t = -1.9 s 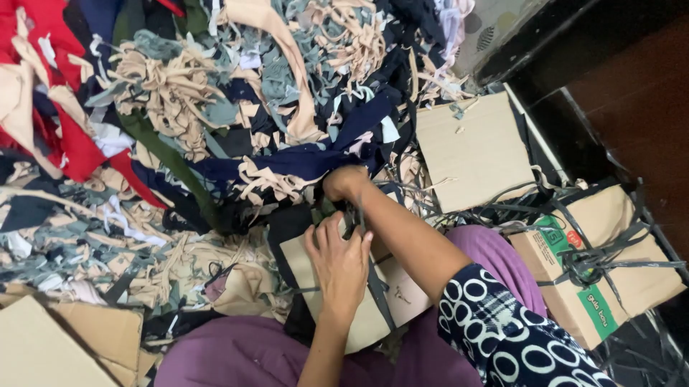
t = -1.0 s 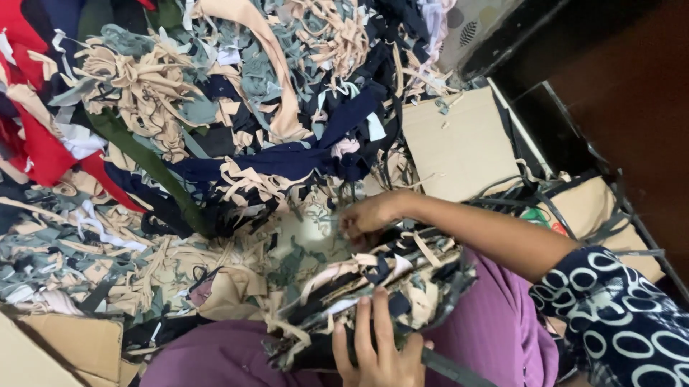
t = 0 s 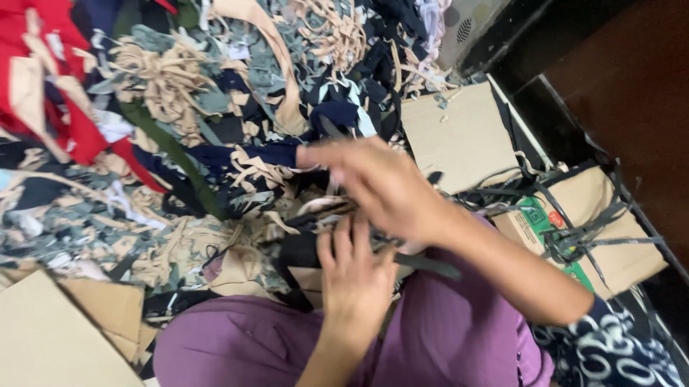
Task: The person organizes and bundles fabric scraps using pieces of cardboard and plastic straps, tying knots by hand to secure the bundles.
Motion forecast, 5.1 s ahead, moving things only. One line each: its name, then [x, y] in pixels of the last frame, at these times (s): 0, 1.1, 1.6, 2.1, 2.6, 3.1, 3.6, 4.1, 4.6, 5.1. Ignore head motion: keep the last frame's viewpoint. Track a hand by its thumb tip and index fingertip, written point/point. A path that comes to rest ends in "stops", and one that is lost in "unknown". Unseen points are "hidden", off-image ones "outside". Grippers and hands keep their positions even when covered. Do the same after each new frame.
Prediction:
strapped cardboard and fabric bundle: [342, 253] [333, 229] stops
left hand: [395, 259]/[392, 249] [306, 176]/[324, 180] [340, 226]/[336, 226] [326, 227]/[325, 225] [334, 221]/[328, 216] [331, 216]/[321, 213] [341, 215]/[328, 215] [329, 230]/[316, 229] [325, 238]/[331, 229] [325, 231]/[322, 229]
right hand: [343, 164]/[305, 154] [366, 325]/[341, 323] [382, 336]/[364, 320] [361, 249]/[359, 244] [352, 275]/[347, 272] [346, 247]/[343, 244] [355, 228]/[342, 206] [405, 181]/[394, 179] [398, 186]/[392, 175] [345, 209]/[341, 208]

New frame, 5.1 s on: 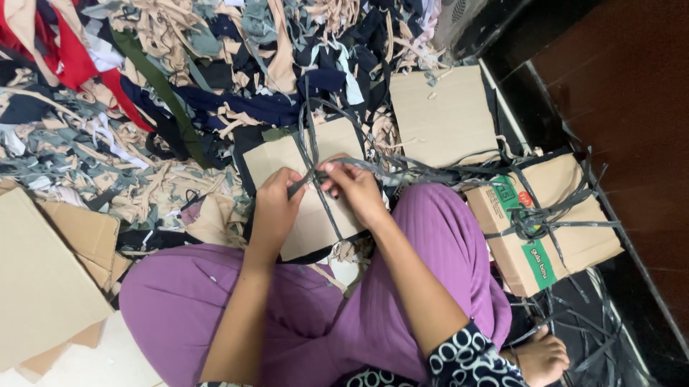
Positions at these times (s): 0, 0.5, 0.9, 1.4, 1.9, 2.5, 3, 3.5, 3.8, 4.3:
strapped cardboard and fabric bundle: [309, 188] [309, 188] [309, 188] [309, 188] [309, 188] [309, 188] [314, 188] [314, 193] [313, 199] [420, 156]
left hand: [303, 185]/[299, 182] [291, 193]/[285, 194] [324, 179]/[323, 183] [315, 179]/[322, 175] [312, 178]/[314, 179] [304, 188]/[300, 190] [270, 191]/[239, 196] [277, 168]/[251, 185] [259, 189]/[230, 200] [371, 137]/[357, 106]
right hand: [323, 164]/[320, 166] [328, 168]/[329, 172] [332, 169]/[332, 175] [328, 159]/[324, 164] [321, 181]/[319, 176] [331, 178]/[325, 169] [349, 163]/[372, 163] [349, 169]/[375, 167] [349, 162]/[371, 159] [475, 177]/[470, 165]

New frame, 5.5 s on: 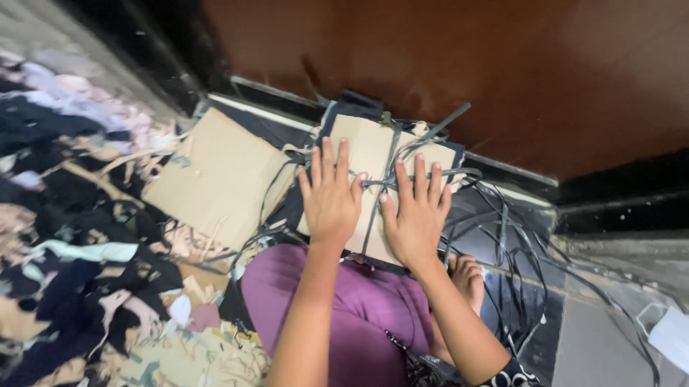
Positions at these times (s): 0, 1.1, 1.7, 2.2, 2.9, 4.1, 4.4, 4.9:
strapped cardboard and fabric bundle: [377, 188] hidden hidden [416, 199] stops
stack of cardboard sheets: hidden outside outside outside [175, 192] [259, 166] stops
left hand: [362, 176]/[343, 141] outside outside outside [175, 218]/[140, 220] [243, 277]/[218, 264] [246, 353]/[207, 326] [206, 334]/[183, 320]
right hand: [382, 198]/[397, 162] outside outside outside [222, 183]/[235, 136] [234, 201]/[226, 158] [197, 336]/[179, 305] [216, 260]/[217, 255]

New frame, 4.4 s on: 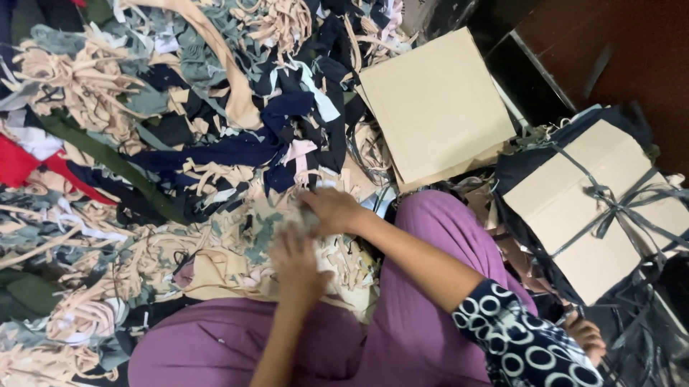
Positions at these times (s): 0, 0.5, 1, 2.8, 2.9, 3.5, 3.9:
long black plastic strap: hidden hidden [334, 212] [316, 230] [276, 265] [303, 239] [144, 372]
left hand: [334, 278]/[311, 236] [321, 242]/[309, 219] [325, 210]/[341, 204] [104, 355]/[98, 358] [115, 340]/[107, 341] [301, 245]/[287, 228] [380, 214]/[356, 181]
right hand: [311, 240]/[300, 204] [350, 179]/[350, 176] [342, 235]/[339, 239] [472, 146]/[454, 147] [462, 143]/[447, 143] [363, 177]/[375, 181] [366, 176]/[371, 189]

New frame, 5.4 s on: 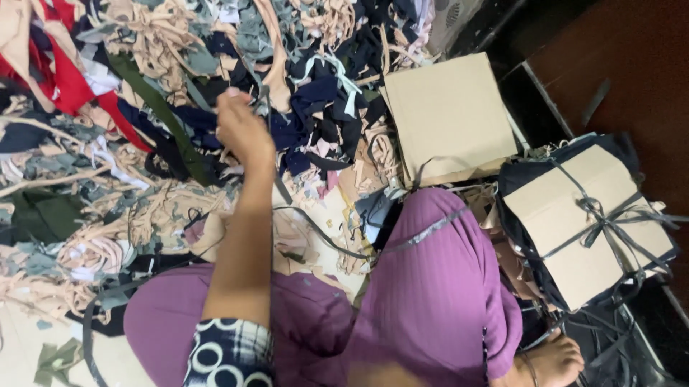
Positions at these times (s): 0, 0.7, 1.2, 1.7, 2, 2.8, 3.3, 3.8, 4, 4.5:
long black plastic strap: [321, 234] [280, 219] [291, 198] [304, 204] [321, 234] [354, 228] stops
long beige fabric strip: [274, 38] [274, 38] [274, 38] [274, 38] [274, 38] [274, 38] [274, 38] [274, 38] [274, 38] outside
clump of beige and grey fabric scraps: [156, 38] [156, 38] [156, 38] [156, 38] [156, 38] [156, 38] [156, 38] [156, 38] [156, 38] [176, 32]
wide beige fabric scrap: [215, 234] [215, 234] [215, 234] [215, 234] [215, 234] [200, 197] hidden hidden hidden hidden
left hand: [231, 97]/[250, 104] [285, 237]/[262, 213] [290, 238]/[294, 215] [298, 236]/[302, 219] [301, 250]/[294, 248] [259, 220]/[257, 214] [256, 137]/[237, 124] [247, 149]/[232, 128] [234, 158]/[232, 145] [226, 156]/[224, 140]
right hand: [332, 379]/[337, 380] [295, 218]/[297, 202] [270, 158]/[286, 172] [293, 197]/[285, 170] [320, 229]/[320, 226] [228, 196]/[211, 187] [258, 120]/[257, 101] [257, 131]/[249, 110] [220, 52]/[235, 62] [217, 69]/[203, 79]

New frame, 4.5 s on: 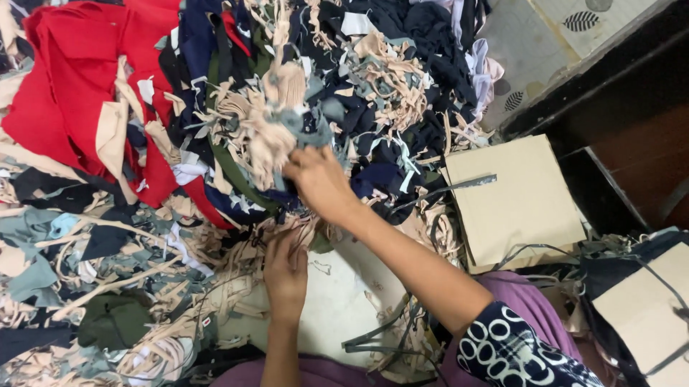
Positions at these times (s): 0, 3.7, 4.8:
long beige fabric strip: [285, 81] hidden outside
clump of beige and grey fabric scraps: [264, 129] hidden [177, 60]
left hand: [301, 247]/[299, 230] [311, 236]/[311, 235] [293, 216]/[282, 221]

